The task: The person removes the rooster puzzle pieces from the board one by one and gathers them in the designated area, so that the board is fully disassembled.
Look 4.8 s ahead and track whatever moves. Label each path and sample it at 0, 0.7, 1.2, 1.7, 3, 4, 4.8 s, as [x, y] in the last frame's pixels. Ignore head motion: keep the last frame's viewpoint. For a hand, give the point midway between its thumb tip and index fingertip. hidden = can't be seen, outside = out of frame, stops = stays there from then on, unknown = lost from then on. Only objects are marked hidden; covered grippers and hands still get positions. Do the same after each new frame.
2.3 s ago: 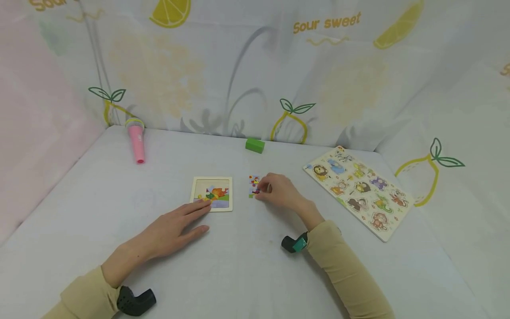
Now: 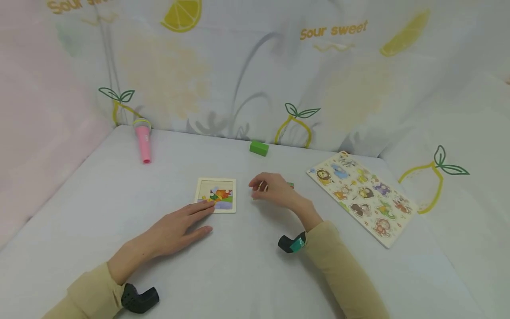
green and orange center jigsaw piece: [214, 195] [214, 195] [214, 195] [215, 195] [217, 192] [268, 188] [274, 196]
left hand: [209, 220] [208, 219] [209, 220] [209, 220] [209, 219] [219, 219] [220, 219]
right hand: [247, 192] [212, 192] [212, 192] [212, 192] [212, 190] [263, 182] [272, 191]

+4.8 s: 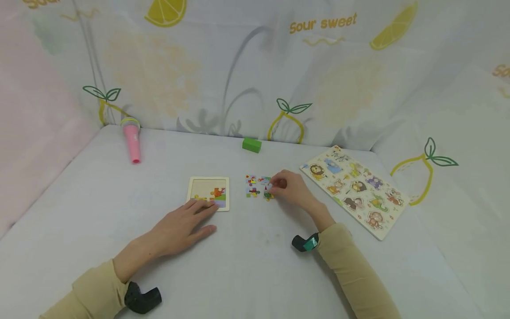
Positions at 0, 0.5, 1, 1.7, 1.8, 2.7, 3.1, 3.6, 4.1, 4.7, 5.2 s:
right hand: [265, 188] [262, 188] [263, 189] [266, 187] [267, 188] [267, 193] [267, 193] [266, 183] [218, 192] [214, 196] [214, 195]

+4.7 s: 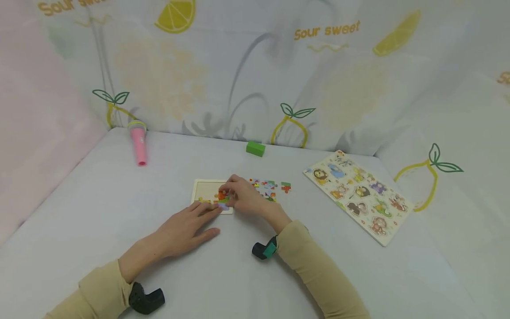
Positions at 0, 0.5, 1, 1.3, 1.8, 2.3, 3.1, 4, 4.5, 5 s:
orange jigsaw piece with green edge: [222, 195] [222, 195] [222, 195] [221, 194] [221, 194] [221, 194] [234, 187] [288, 195] stops
right hand: [217, 199] [218, 197] [218, 197] [218, 197] [218, 198] [218, 194] [231, 185] [286, 195] [283, 197] [282, 197]

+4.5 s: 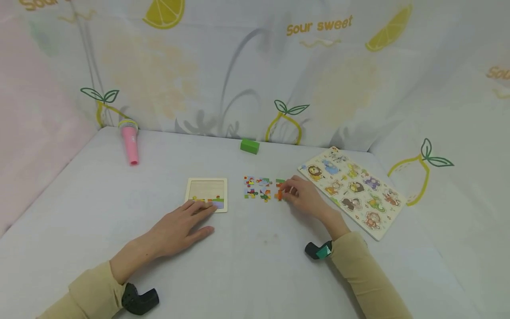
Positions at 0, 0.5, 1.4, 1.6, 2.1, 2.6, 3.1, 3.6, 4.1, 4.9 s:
left hand: [210, 219] [210, 219] [210, 219] [210, 219] [210, 219] [187, 201] stops
right hand: [277, 194] [276, 194] [280, 193] [282, 196] [281, 197] [281, 197] [279, 188] [200, 197] [188, 202] [188, 202]

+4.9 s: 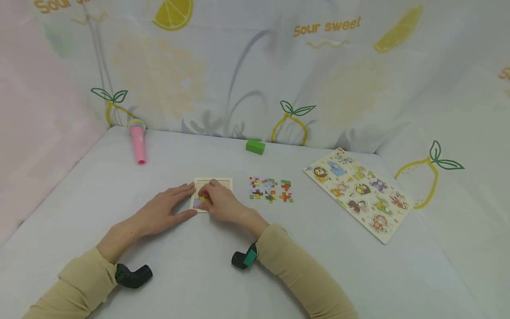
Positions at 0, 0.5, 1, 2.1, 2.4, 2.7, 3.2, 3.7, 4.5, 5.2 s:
lavender and yellow corner jigsaw piece: [199, 203] [200, 201] [202, 200] [260, 195] [261, 201] [257, 207] stops
right hand: [194, 202] [194, 199] [197, 196] [256, 190] [257, 197] [253, 203] [252, 204] [256, 204] [254, 210] [216, 203]

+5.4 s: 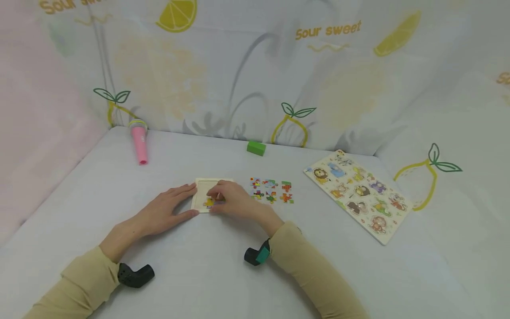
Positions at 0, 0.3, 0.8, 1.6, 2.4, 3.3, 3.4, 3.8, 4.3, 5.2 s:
yellow and blue edge jigsaw piece: [210, 203] [210, 204] [210, 203] [211, 203] [210, 202] [210, 202] [210, 202] [211, 201] [248, 194] [274, 210]
right hand: [203, 205] [204, 206] [204, 206] [204, 206] [204, 205] [204, 205] [204, 204] [207, 202] [244, 196] [272, 209]

